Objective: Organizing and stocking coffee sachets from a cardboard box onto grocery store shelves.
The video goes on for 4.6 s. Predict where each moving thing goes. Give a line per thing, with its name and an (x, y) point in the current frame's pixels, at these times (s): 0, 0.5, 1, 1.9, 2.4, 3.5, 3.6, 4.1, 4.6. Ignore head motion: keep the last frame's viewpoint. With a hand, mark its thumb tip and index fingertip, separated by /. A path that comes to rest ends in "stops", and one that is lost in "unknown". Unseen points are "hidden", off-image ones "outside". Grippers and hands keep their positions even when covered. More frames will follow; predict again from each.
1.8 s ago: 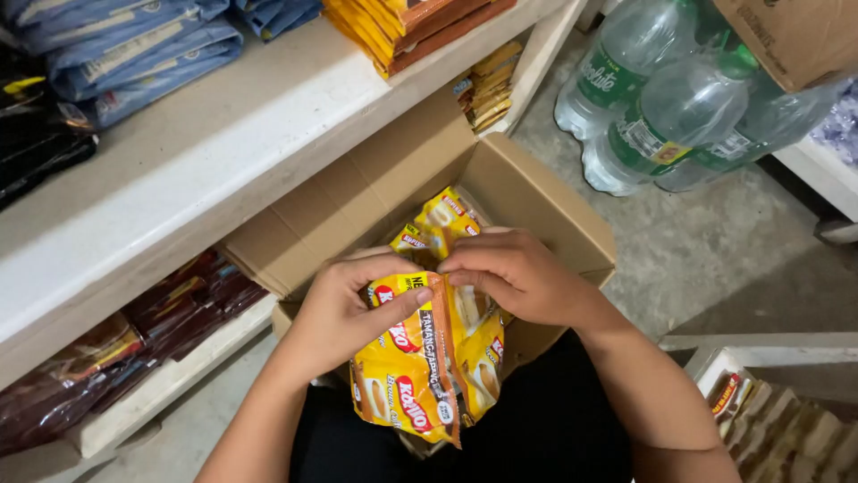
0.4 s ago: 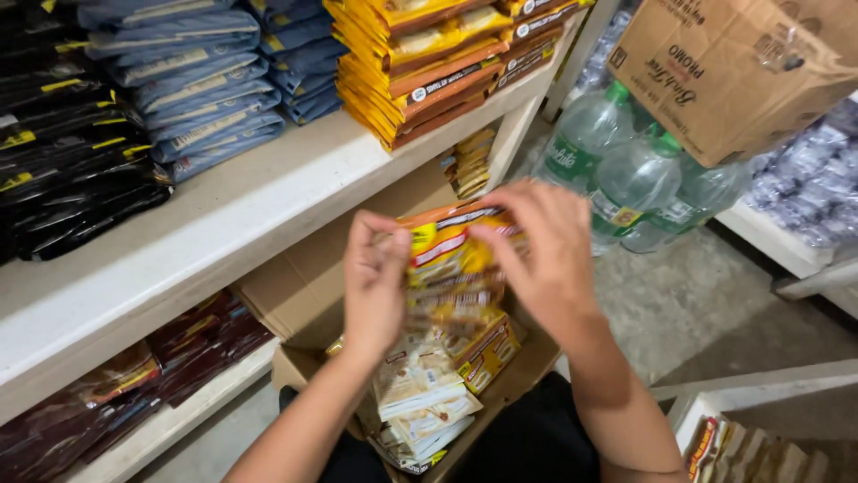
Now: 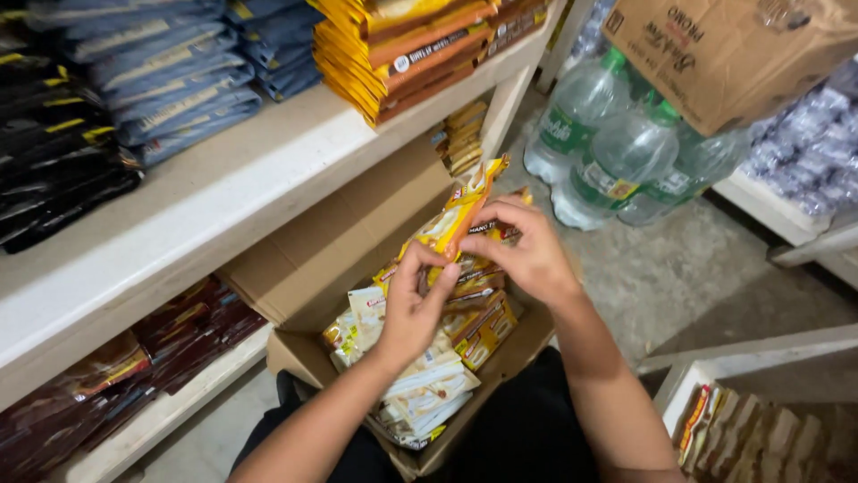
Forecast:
yellow Kopiko coffee sachet strip: (449, 241) (446, 295) (454, 302) (432, 310) (439, 299) (433, 297) (436, 299) (465, 269) (448, 287)
left hand: (455, 270)/(444, 268) (444, 281)/(470, 224) (454, 316)/(456, 273) (421, 313)/(422, 315) (427, 277)/(421, 291) (430, 273)/(433, 282) (427, 270)/(433, 280) (453, 289)/(415, 222) (426, 257)/(430, 251)
right hand: (467, 248)/(472, 233) (463, 320)/(465, 311) (473, 326)/(471, 318) (432, 316)/(437, 311) (433, 279)/(441, 277) (432, 284)/(439, 281) (434, 282)/(439, 279) (484, 238)/(483, 239) (470, 259)/(473, 251)

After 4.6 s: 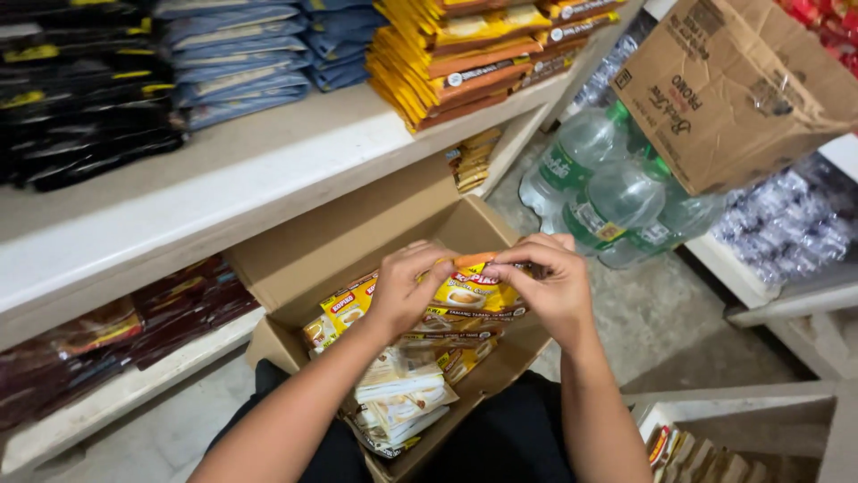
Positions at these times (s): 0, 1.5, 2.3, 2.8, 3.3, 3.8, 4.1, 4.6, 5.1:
yellow Kopiko coffee sachet strip: (466, 295) (493, 258) (511, 243) (485, 259) (486, 240) (492, 219) (498, 228) (490, 262) (459, 269)
left hand: (450, 264)/(453, 259) (479, 186)/(471, 175) (478, 233)/(469, 190) (466, 222)/(461, 200) (453, 214)/(449, 191) (450, 232)/(453, 218) (452, 239)/(459, 217) (455, 243)/(460, 231) (418, 238)/(430, 229)
right hand: (493, 272)/(496, 265) (535, 198)/(548, 187) (593, 112)/(595, 104) (528, 162)/(544, 140) (517, 238)/(527, 207) (532, 217)/(538, 196) (541, 218)/(556, 192) (567, 222)/(578, 192) (550, 295)/(517, 255)

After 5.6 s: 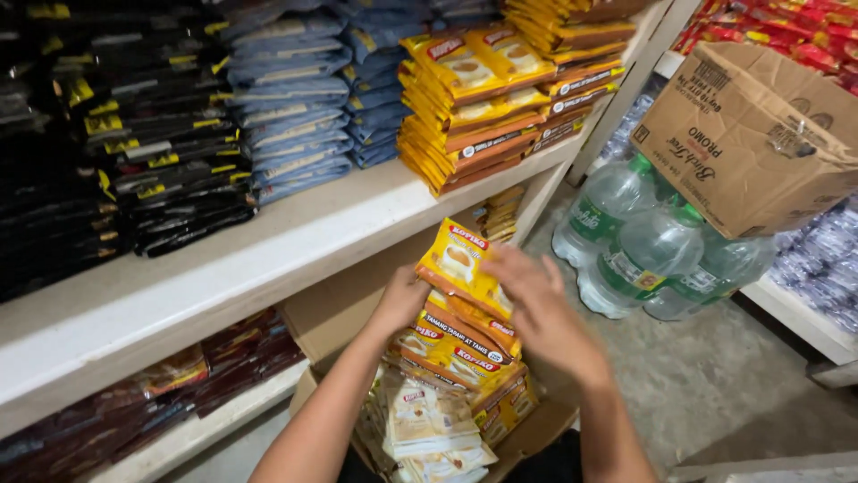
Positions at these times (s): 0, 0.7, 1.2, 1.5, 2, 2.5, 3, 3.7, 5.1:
yellow Kopiko coffee sachet strip: (463, 306) (464, 293) (473, 266) (466, 275) (472, 274) (490, 273) (515, 273) (499, 324) (492, 277)
left hand: (429, 282)/(443, 274) (400, 242)/(434, 258) (456, 270)/(442, 231) (435, 256)/(439, 247) (443, 254)/(443, 240) (459, 276)/(443, 245) (459, 298)/(454, 279) (471, 302)/(463, 284) (456, 272)/(446, 245)
right hand: (518, 307)/(492, 267) (490, 309)/(463, 276) (499, 271)/(519, 236) (506, 269)/(522, 243) (500, 266)/(515, 240) (530, 254)/(542, 227) (565, 253)/(607, 221) (569, 284)/(541, 287) (515, 277)/(527, 240)

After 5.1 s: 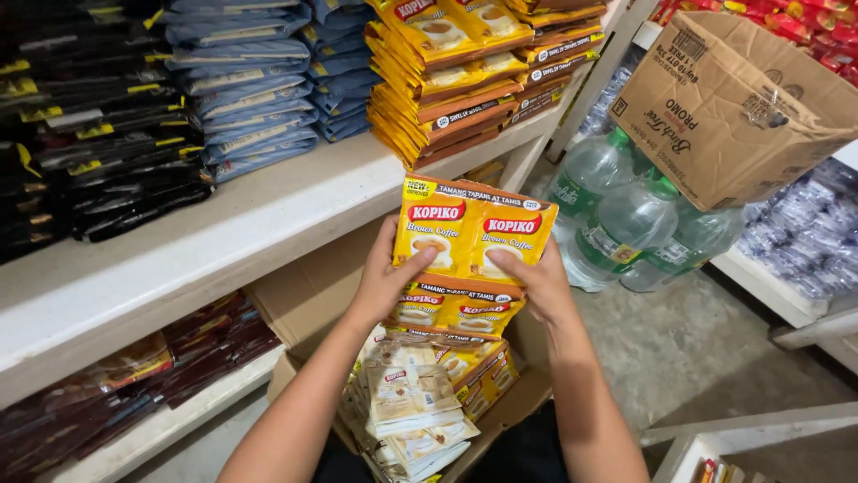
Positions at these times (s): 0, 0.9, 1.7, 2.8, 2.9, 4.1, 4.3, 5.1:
yellow Kopiko coffee sachet strip: (469, 255) (471, 294) (547, 262) (520, 297) (520, 280) (501, 281) (483, 295) (447, 294)
left hand: (433, 251)/(422, 224) (430, 253)/(449, 264) (394, 233)/(492, 278) (457, 264)/(486, 269) (462, 265)/(489, 266) (450, 270)/(461, 268) (442, 258)/(454, 267) (403, 250)/(421, 230)
right hand: (493, 254)/(505, 216) (517, 268)/(534, 231) (588, 295)/(648, 230) (595, 323)/(582, 271) (584, 329)/(581, 263) (562, 239)/(616, 215) (531, 267)/(564, 239) (495, 365)/(488, 309)

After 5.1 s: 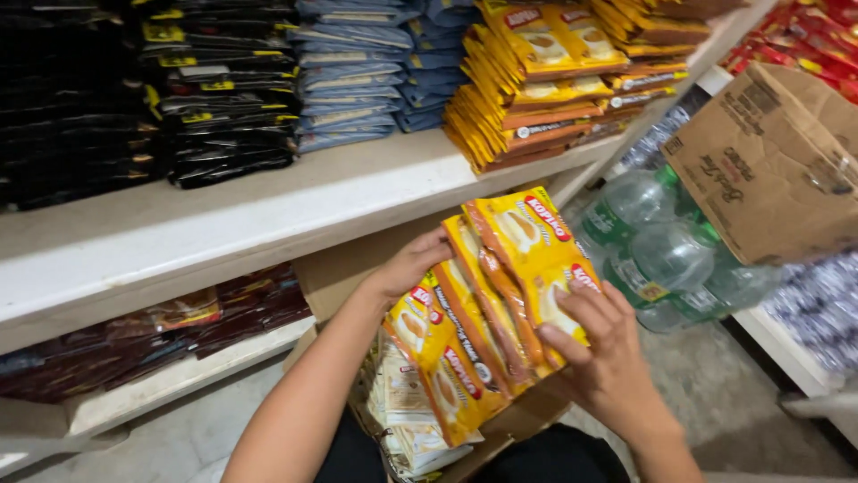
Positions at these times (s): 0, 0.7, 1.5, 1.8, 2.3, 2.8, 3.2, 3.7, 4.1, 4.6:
yellow Kopiko coffee sachet strip: (496, 302) (529, 293) (530, 295) (537, 268) (541, 300) (527, 313) (569, 299) (580, 275) (633, 48) outside
left hand: (456, 251)/(474, 234) (492, 276)/(485, 247) (506, 283)/(487, 254) (501, 276)/(495, 257) (522, 307)/(501, 234) (525, 322)/(507, 260) (495, 278)/(478, 228) (540, 281)/(497, 223) (575, 38)/outside outside
right hand: (536, 380)/(548, 324) (557, 327)/(575, 293) (570, 322)/(595, 276) (605, 310)/(628, 296) (558, 318)/(582, 285) (525, 341)/(546, 300) (598, 308)/(575, 286) (672, 295)/(670, 259) (737, 97)/(738, 57) (687, 10)/outside

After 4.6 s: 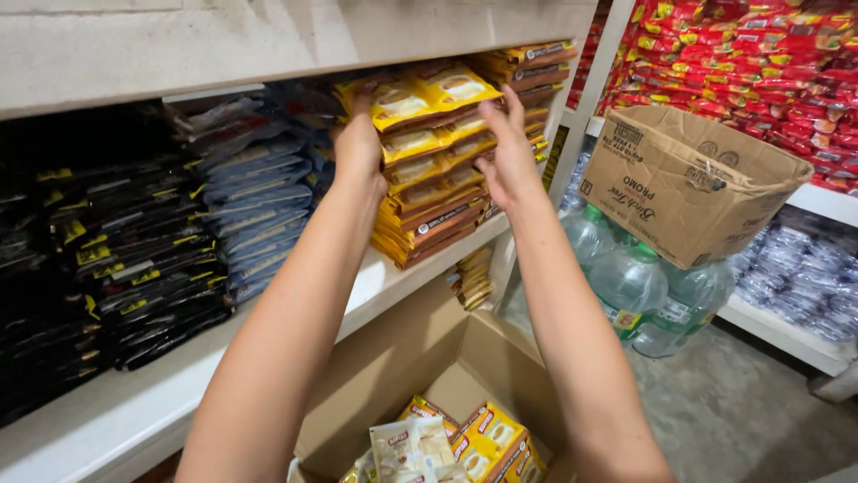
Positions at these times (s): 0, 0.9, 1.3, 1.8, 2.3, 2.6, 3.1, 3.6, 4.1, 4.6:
yellow Kopiko coffee sachet strip: (426, 114) (427, 108) (430, 97) (422, 97) (418, 100) (425, 110) hidden hidden hidden hidden
yellow Kopiko coffee sachet strip: (496, 445) (496, 445) (496, 445) (496, 445) (496, 445) (496, 445) (496, 445) (496, 445) (434, 417) (368, 353)
left hand: (362, 87)/(365, 102) (410, 107)/(377, 76) (426, 176)/(385, 63) (429, 157)/(399, 77) (433, 161)/(394, 82) (419, 151)/(400, 96) (439, 360)/(412, 320) (393, 433)/(392, 416) (378, 429)/(378, 415) (399, 410)/(393, 394)
right hand: (487, 106)/(502, 84) (462, 158)/(486, 88) (473, 143)/(465, 80) (476, 134)/(457, 70) (477, 139)/(456, 72) (481, 142)/(460, 81) (444, 371)/(433, 361) (510, 439)/(500, 427) (505, 422)/(508, 413) (484, 333)/(485, 326)

